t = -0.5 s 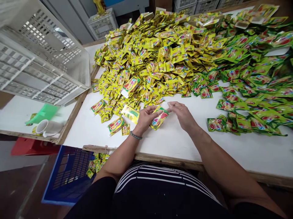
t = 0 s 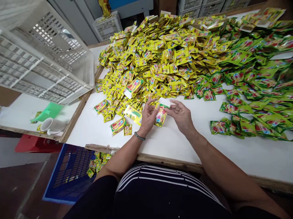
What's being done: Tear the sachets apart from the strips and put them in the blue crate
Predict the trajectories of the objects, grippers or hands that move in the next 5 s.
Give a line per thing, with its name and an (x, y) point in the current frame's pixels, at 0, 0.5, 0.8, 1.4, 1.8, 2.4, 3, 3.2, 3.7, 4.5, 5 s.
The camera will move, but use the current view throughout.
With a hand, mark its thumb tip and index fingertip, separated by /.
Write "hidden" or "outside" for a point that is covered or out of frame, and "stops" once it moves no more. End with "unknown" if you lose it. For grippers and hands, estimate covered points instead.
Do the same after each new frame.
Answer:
small yellow-green printed box: (161, 114) (159, 116) (159, 117) (159, 120) (156, 119) (166, 140) stops
small yellow-green printed box: (133, 114) (133, 114) (133, 114) (133, 114) (133, 114) (133, 114) (150, 123) (155, 129) (155, 129) (155, 129) (152, 128)
green watermelon sachet: hidden hidden hidden hidden hidden hidden (180, 102) (173, 109) (173, 108) (167, 109) (167, 111)
small yellow sachet: hidden hidden hidden hidden hidden hidden hidden hidden (150, 104) (161, 108) hidden
left hand: (161, 107)/(156, 101) (158, 107)/(158, 104) (161, 109)/(157, 104) (162, 111)/(159, 107) (159, 109)/(156, 106) (170, 122)/(168, 117) (147, 111)/(141, 102) (147, 107)/(144, 103) (149, 104)/(150, 104) (167, 114)/(160, 109) (144, 117)/(141, 114)
right hand: (165, 110)/(169, 102) (163, 111)/(162, 108) (163, 111)/(163, 105) (165, 110)/(165, 111) (164, 113)/(160, 113) (191, 95)/(192, 90) (172, 114)/(172, 110) (175, 109)/(171, 103) (171, 108)/(172, 104) (166, 107)/(170, 107) unknown

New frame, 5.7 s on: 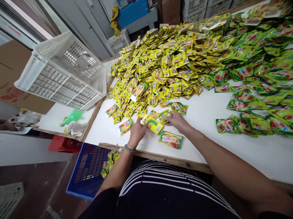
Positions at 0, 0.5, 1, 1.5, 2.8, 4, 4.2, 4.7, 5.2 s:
small yellow-green printed box: (152, 124) (161, 113) (165, 116) (164, 116) (159, 118) (160, 119) (170, 124) stops
green watermelon sachet: (165, 117) (177, 102) (174, 106) (170, 105) hidden hidden hidden hidden hidden
green watermelon sachet: (179, 108) (179, 108) (179, 108) (179, 108) (179, 108) (179, 108) (179, 108) (177, 106) (178, 116)
left hand: (148, 122)/(144, 119) (165, 115)/(164, 112) (166, 114)/(165, 112) (168, 115)/(166, 110) (162, 112)/(156, 107) (161, 112)/(158, 108) (170, 118)/(168, 116) (168, 105)/(163, 103) (170, 109)/(165, 104)
right hand: (160, 116)/(164, 115) (173, 101)/(174, 100) (170, 108)/(173, 108) (167, 105)/(169, 109) (163, 111)/(162, 112) (167, 108)/(161, 109) (179, 102)/(177, 100) (177, 107)/(176, 98) (168, 108)/(170, 106)

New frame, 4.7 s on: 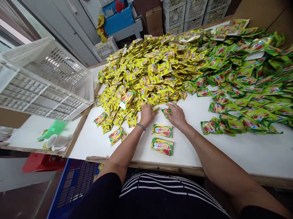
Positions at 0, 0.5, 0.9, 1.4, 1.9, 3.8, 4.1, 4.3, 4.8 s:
small yellow-green printed box: (116, 135) (116, 135) (116, 135) (116, 135) (116, 135) (151, 119) (153, 118) (154, 120) (154, 124)
green watermelon sachet: (167, 113) (168, 123) (168, 123) (169, 119) (161, 121) (168, 111) (169, 111) (170, 113) (162, 114)
small yellow sachet: (155, 110) (158, 113) (163, 112) (155, 118) (156, 119) hidden hidden hidden hidden
left hand: (159, 112)/(153, 110) (160, 117)/(155, 112) (164, 120)/(161, 110) (158, 118)/(152, 117) (158, 121)/(155, 118) (153, 121)/(151, 116) (152, 115)/(153, 115) (154, 118)/(154, 117) (161, 124)/(160, 118)
right hand: (167, 114)/(165, 105) (158, 115)/(160, 113) (163, 111)/(165, 111) (169, 120)/(170, 117) (157, 122)/(161, 120) (163, 111)/(166, 108) (166, 109)/(168, 107) (165, 112)/(167, 111) (160, 115)/(162, 112)

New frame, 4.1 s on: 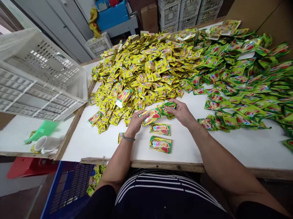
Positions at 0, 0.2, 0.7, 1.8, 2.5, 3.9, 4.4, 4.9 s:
small yellow-green printed box: (152, 116) (153, 118) (154, 122) (149, 117) (151, 123) (152, 123) (150, 124) (160, 130)
green watermelon sachet: (168, 109) (168, 111) (160, 112) hidden hidden hidden hidden hidden
left hand: (150, 113)/(151, 113) (152, 116)/(152, 115) (160, 123)/(158, 116) (153, 114)/(148, 108) (155, 116)/(148, 111) (151, 115)/(152, 111) (150, 114)/(148, 109) (151, 120)/(149, 116)
right hand: (164, 107)/(166, 105) (163, 110)/(165, 110) (159, 113)/(160, 110) (156, 112)/(156, 109) (154, 116)/(155, 113) (157, 116)/(153, 116) (153, 118)/(148, 110) (171, 106)/(172, 104)

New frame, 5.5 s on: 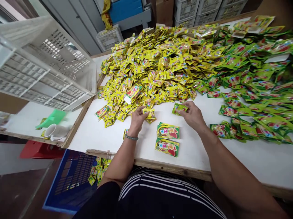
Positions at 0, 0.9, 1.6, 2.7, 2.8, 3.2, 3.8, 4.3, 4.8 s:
small yellow-green printed box: (133, 92) (133, 92) (130, 92) (161, 117) (162, 116) (165, 120) (161, 121) (160, 118) (158, 115)
green watermelon sachet: (180, 109) (163, 115) (175, 110) (179, 107) (178, 109) (176, 109) (168, 111) hidden hidden
small yellow sachet: (148, 113) (159, 114) hidden hidden hidden hidden hidden hidden hidden
left hand: (151, 111)/(145, 108) (166, 120)/(160, 111) (133, 100)/(126, 87) (161, 113)/(159, 112) (162, 113)/(160, 113) (168, 119)/(165, 113) (167, 120)/(163, 113) (162, 112)/(156, 106) (160, 112)/(154, 104)
right hand: (175, 109)/(180, 106) (163, 115)/(167, 110) (170, 111)/(171, 108) (175, 106)/(174, 103) (173, 110)/(173, 108) (171, 108)/(174, 106) (170, 111)/(171, 112) (168, 113)/(166, 108) (167, 114)/(168, 107)

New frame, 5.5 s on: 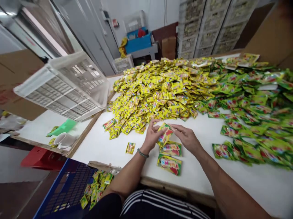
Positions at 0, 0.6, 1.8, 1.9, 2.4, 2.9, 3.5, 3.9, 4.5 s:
small yellow-green printed box: (169, 164) (169, 164) (169, 164) (169, 164) (170, 178) (173, 190) (171, 156) (162, 155) (146, 153)
small yellow-green printed box: (170, 151) (170, 151) hidden hidden hidden hidden (169, 151) (162, 149) (146, 146)
small yellow-green printed box: (171, 148) (171, 148) (171, 148) (171, 148) (178, 167) (173, 156) (169, 145) (162, 144) (146, 140)
small yellow-green printed box: (165, 134) (167, 137) (175, 147) (175, 148) (181, 163) (179, 177) (165, 144) (156, 143) (136, 141)
left hand: (168, 130)/(160, 123) (169, 130)/(166, 123) (177, 158)/(179, 139) (175, 159)/(176, 143) (180, 187)/(179, 166) (177, 201)/(180, 176) (173, 165)/(166, 144) (171, 164)/(162, 141) (149, 168)/(135, 141)
right hand: (172, 130)/(168, 126) (175, 132)/(172, 129) (193, 116)/(187, 116) (192, 116)/(186, 117) (191, 117)/(187, 119) (186, 128)/(184, 126) (177, 131)/(174, 127) (153, 150)/(151, 140) (148, 145)/(145, 132)

